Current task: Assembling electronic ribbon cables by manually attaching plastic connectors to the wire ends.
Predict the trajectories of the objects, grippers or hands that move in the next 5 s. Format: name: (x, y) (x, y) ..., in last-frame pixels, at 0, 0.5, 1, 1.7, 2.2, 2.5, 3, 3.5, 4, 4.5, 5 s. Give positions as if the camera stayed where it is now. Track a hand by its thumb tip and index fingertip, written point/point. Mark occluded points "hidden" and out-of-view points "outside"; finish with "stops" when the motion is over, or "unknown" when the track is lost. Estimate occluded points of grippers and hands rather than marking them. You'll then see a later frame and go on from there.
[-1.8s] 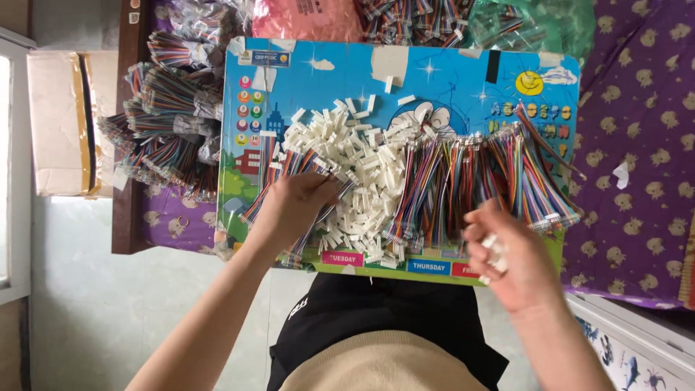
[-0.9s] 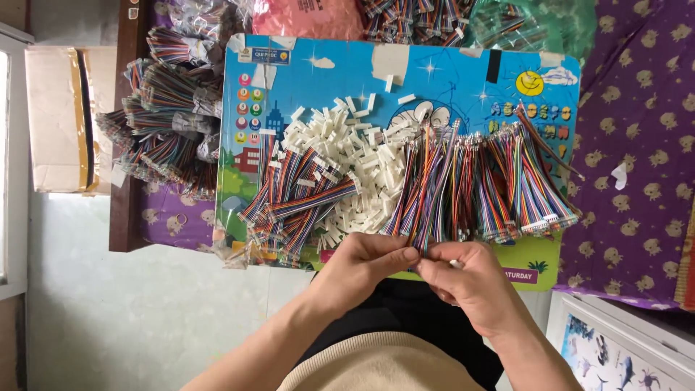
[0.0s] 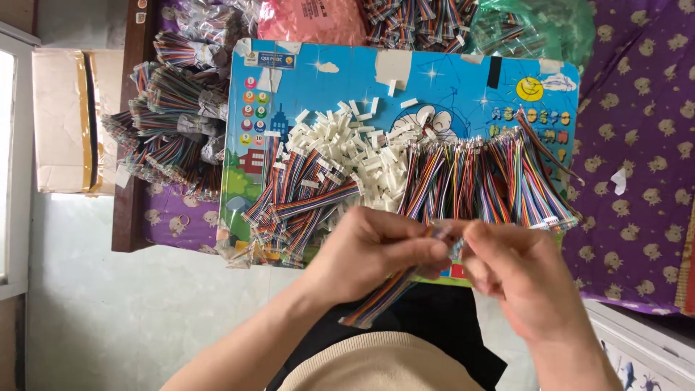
rainbow ribbon cable: (399, 281) (407, 293) (392, 293) (393, 293) (376, 288) (372, 293) (382, 289) (358, 293) (357, 292) (357, 292) (372, 292)
handful of white plastic connectors: (469, 275) (494, 251) hidden hidden (456, 279) (462, 276) (460, 278) (477, 288) (474, 288) (473, 278) (458, 287)
left hand: (438, 245)/(436, 260) (441, 267)/(446, 278) (439, 267)/(435, 279) (435, 271)/(436, 282) (416, 275)/(420, 284) (418, 280)/(418, 296) (419, 296)/(418, 309) (411, 299)/(407, 310) (409, 297)/(398, 306) (413, 287)/(396, 300) (398, 285)/(383, 307)
right hand: (463, 236)/(466, 269) (444, 233)/(441, 254) (449, 239)/(453, 272) (438, 242)/(423, 247) (442, 252)/(412, 225) (431, 274)/(413, 263) (433, 279)/(418, 274) (438, 291)/(418, 276) (433, 290)/(419, 278) (428, 276)/(421, 261) (413, 281)/(408, 286)

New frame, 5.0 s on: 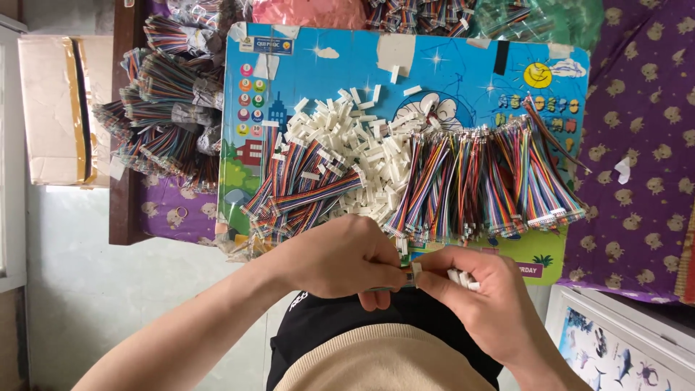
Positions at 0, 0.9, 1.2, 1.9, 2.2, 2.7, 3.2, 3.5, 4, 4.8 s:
rainbow ribbon cable: (375, 288) (384, 253) (296, 197) (312, 194) stops
rainbow ribbon cable: hidden hidden hidden (415, 192) (406, 211) (401, 272) (403, 289) (385, 283) (369, 282) (361, 285)
handful of white plastic connectors: (463, 280) (459, 259) (499, 249) (455, 262) (458, 279) (463, 280) (468, 280) (473, 268) (460, 279) (476, 274)
left hand: (402, 279)/(386, 301) (386, 244)/(373, 253) (369, 205)/(363, 175) (414, 256)/(404, 263) (420, 234)/(423, 243) (447, 236)/(439, 252) (442, 255)/(436, 268) (433, 242)/(433, 254) (413, 266)/(412, 282) (412, 283)/(405, 296)
right hand: (416, 274)/(411, 279) (426, 251)/(419, 241) (499, 198)/(475, 209) (415, 262)/(413, 270) (417, 280)/(416, 289) (459, 234)/(455, 255) (451, 223)/(437, 236) (465, 222)/(420, 222) (426, 270)/(419, 250) (442, 273)/(427, 262)

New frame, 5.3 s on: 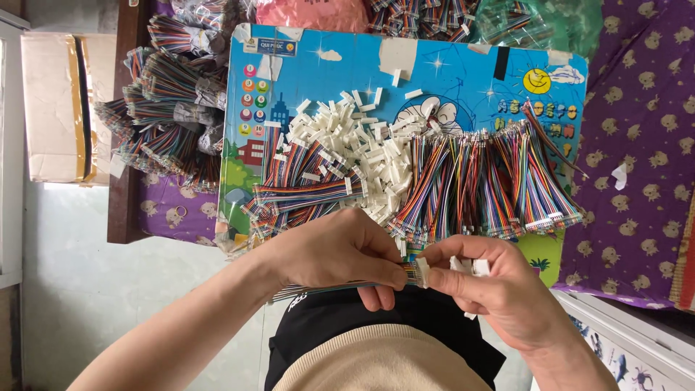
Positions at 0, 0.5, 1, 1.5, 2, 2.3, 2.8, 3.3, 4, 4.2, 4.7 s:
rainbow ribbon cable: (347, 287) (357, 282) (397, 262) (394, 263) (393, 253) (393, 250) (298, 198) stops
rainbow ribbon cable: hidden hidden hidden hidden hidden hidden hidden (430, 197) (395, 236) (397, 283) (392, 296)
handful of white plastic connectors: (469, 270) (463, 268) (454, 270) (451, 274) (449, 262) (446, 260) (493, 260) (444, 287) (448, 299) (453, 298) (471, 295)
left hand: (403, 280)/(394, 295) (400, 277)/(393, 292) (402, 276)/(392, 293) (393, 264)/(374, 287) (395, 257)/(375, 265) (397, 256)/(383, 261) (403, 221)/(386, 198) (420, 258)/(403, 232) (399, 187)/(419, 187) (444, 259)/(439, 273) (438, 269)/(440, 277)
right hand: (425, 275)/(420, 264) (416, 271)/(415, 267) (408, 273)/(407, 271) (406, 275)/(411, 273) (413, 262)/(410, 246) (412, 264)/(407, 248) (480, 209)/(464, 218) (418, 249)/(415, 261) (402, 298)/(394, 307) (471, 236)/(435, 231) (457, 235)/(455, 260)

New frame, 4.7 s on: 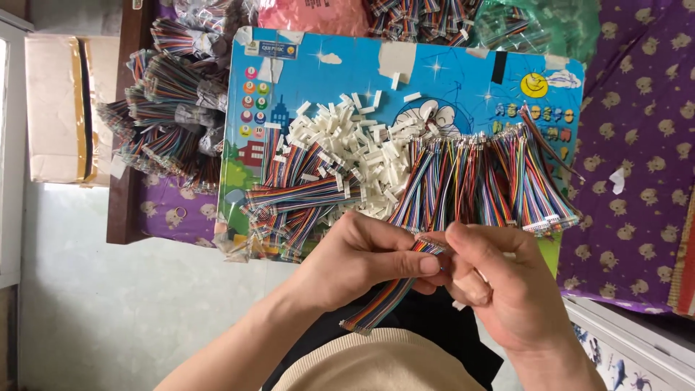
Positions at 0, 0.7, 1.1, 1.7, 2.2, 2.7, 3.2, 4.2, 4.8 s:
rainbow ribbon cable: (391, 291) (372, 277) (376, 288) (367, 266) (357, 284) (352, 283) (349, 279) (357, 280) (371, 275)
handful of white plastic connectors: (469, 291) (460, 275) (427, 243) (447, 260) (460, 257) (474, 266) (477, 267) (483, 268) (480, 262)
left hand: (436, 264)/(438, 273) (408, 256)/(418, 269) (408, 271)/(417, 279) (401, 246)/(406, 260) (408, 275)/(405, 289) (402, 285)/(400, 299) (405, 288)/(394, 299) (409, 281)/(394, 297) (407, 273)/(392, 291)
right hand: (455, 232)/(454, 257) (446, 242)/(410, 216) (437, 222)/(412, 210) (426, 233)/(417, 227) (428, 266)/(412, 250) (438, 279)/(421, 264) (433, 279)/(424, 266) (431, 281)/(425, 272) (425, 268)/(425, 263)

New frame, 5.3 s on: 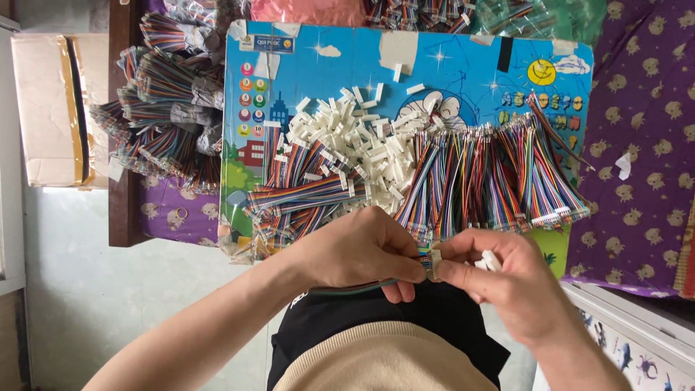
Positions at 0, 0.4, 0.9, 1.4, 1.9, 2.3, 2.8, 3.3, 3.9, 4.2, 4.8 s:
rainbow ribbon cable: (367, 286) (380, 278) (383, 266) (378, 263) (382, 281) (379, 269) (384, 267) (314, 201) (301, 205) stops
rainbow ribbon cable: hidden hidden hidden hidden hidden hidden hidden hidden (423, 192) (427, 193) (402, 246)
handful of white plastic connectors: (488, 262) (483, 267) (484, 264) (477, 263) (479, 266) (479, 266) (475, 267) (478, 264) (437, 267) (450, 283) (463, 299)
left hand: (421, 275)/(411, 289) (413, 266)/(403, 293) (414, 269)/(396, 285) (409, 259)/(398, 267) (398, 245)/(397, 254) (400, 247)/(399, 256) (402, 246)/(403, 254) (343, 184)/(342, 188) (401, 234)/(400, 229) (415, 261)/(422, 236) (406, 201)/(422, 199)
right hand: (435, 267)/(432, 264) (432, 268)/(431, 263) (433, 266)/(433, 250) (431, 265)/(431, 254) (440, 270)/(435, 253) (437, 270)/(433, 254) (436, 271)/(432, 256) (465, 233)/(447, 238) (423, 231)/(409, 242) (426, 260)/(432, 278) (424, 296)/(432, 309)

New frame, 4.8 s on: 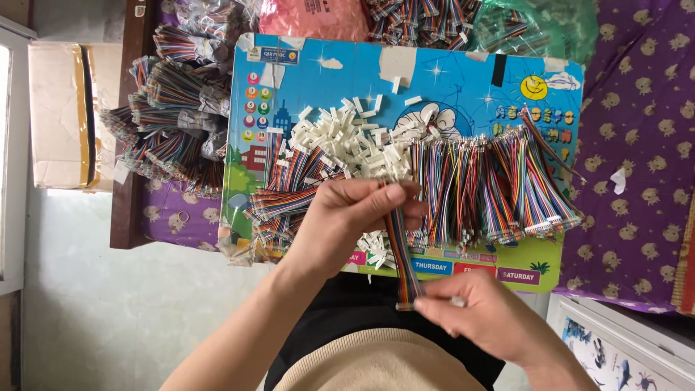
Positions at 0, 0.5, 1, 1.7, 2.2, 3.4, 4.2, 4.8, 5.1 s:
rainbow ribbon cable: (399, 245) (394, 288) (398, 287) (393, 287) (384, 297) (358, 298) (362, 291) (403, 278) (396, 282)
handful of white plastic connectors: (457, 301) (482, 277) (477, 283) (446, 269) (471, 300) (472, 308) (470, 283) (464, 278) (457, 281)
left hand: (402, 200)/(418, 199) (437, 258)/(434, 273) (440, 263)/(431, 279) (422, 284)/(425, 296) (422, 291)/(419, 305) (411, 300)/(408, 310) (414, 295)/(404, 306) (410, 288)/(398, 302) (395, 284)/(385, 306)
right hand: (420, 297)/(427, 311) (459, 234)/(437, 232) (446, 236)/(436, 242) (437, 260)/(418, 228) (441, 267)/(416, 264) (444, 291)/(426, 282) (438, 290)/(434, 283) (416, 281)/(417, 281) (417, 281)/(417, 287)

